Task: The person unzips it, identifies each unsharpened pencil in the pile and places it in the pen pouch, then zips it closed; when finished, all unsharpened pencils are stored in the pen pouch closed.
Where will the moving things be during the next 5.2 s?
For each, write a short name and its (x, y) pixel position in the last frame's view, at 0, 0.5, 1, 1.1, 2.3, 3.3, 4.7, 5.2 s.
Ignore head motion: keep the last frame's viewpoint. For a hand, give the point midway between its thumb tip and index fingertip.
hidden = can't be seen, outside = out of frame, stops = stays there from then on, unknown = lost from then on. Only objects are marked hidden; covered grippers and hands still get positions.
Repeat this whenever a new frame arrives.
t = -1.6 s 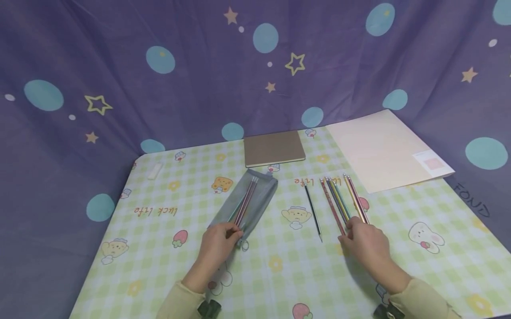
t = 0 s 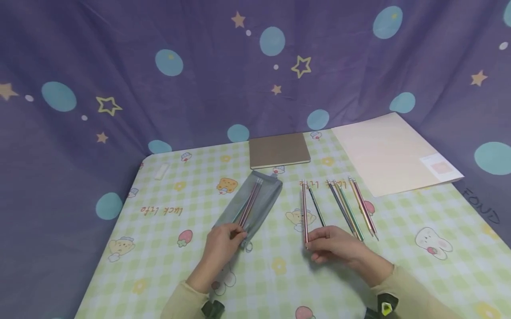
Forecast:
red striped unsharpened pencil: (305, 215) (277, 221) (267, 219) (265, 219) (259, 217) (251, 206) stops
right hand: (301, 247) (273, 250) (258, 240) (255, 236) (246, 231) (243, 229) (287, 214) (325, 186)

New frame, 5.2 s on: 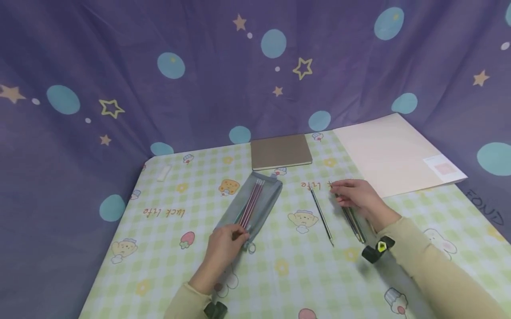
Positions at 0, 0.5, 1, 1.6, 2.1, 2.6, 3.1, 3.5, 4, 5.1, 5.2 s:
yellow unsharpened pencil: (355, 222) (355, 222) (353, 208) (352, 208) (352, 206) (352, 208) (311, 217) (285, 210) (272, 204) (261, 209) (260, 208)
right hand: (327, 187) (335, 180) (332, 182) (331, 185) (334, 185) (331, 176) (307, 182) (293, 182) (281, 185) (261, 199) (261, 199)

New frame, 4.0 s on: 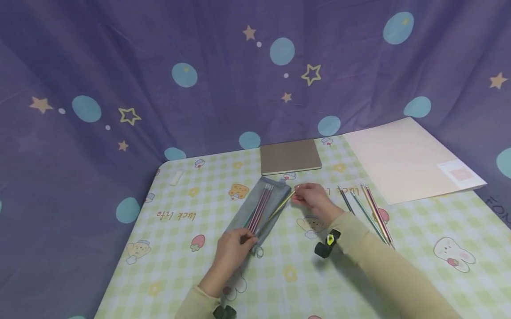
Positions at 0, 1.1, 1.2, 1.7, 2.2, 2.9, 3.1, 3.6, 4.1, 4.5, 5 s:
gray mesh pen pouch: (259, 213) (259, 213) (259, 213) (259, 212) (259, 213) (259, 213) (260, 213) (266, 215) (269, 217) (275, 219) (280, 217)
yellow unsharpened pencil: (279, 208) (269, 212) (269, 212) (267, 211) (266, 212) (266, 212) (268, 212) (271, 216) (273, 219) (276, 219) hidden
left hand: (250, 240) (251, 240) (251, 239) (250, 239) (250, 240) (252, 243) (253, 248) (245, 252) (241, 249) (238, 242) (233, 230)
right hand: (289, 189) (270, 203) (269, 203) (269, 206) (283, 198) (285, 193) (290, 195) (299, 204) (302, 209) (309, 210) (315, 203)

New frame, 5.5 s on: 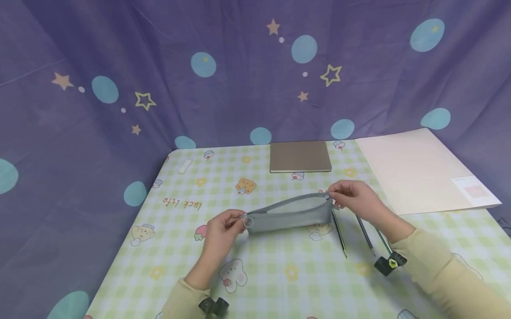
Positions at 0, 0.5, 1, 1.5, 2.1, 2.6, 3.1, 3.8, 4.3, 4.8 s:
gray mesh pen pouch: (288, 214) (287, 215) (289, 213) (291, 212) (279, 215) (275, 214) (278, 212) (282, 209) (287, 217) (286, 218)
left hand: (240, 219) (240, 217) (240, 217) (244, 217) (234, 216) (227, 218) (229, 216) (235, 215) (238, 227) (238, 230)
right hand: (323, 194) (272, 215) (240, 225) (253, 213) (282, 202) (317, 195) (325, 196) (328, 199) (331, 224) (326, 242)

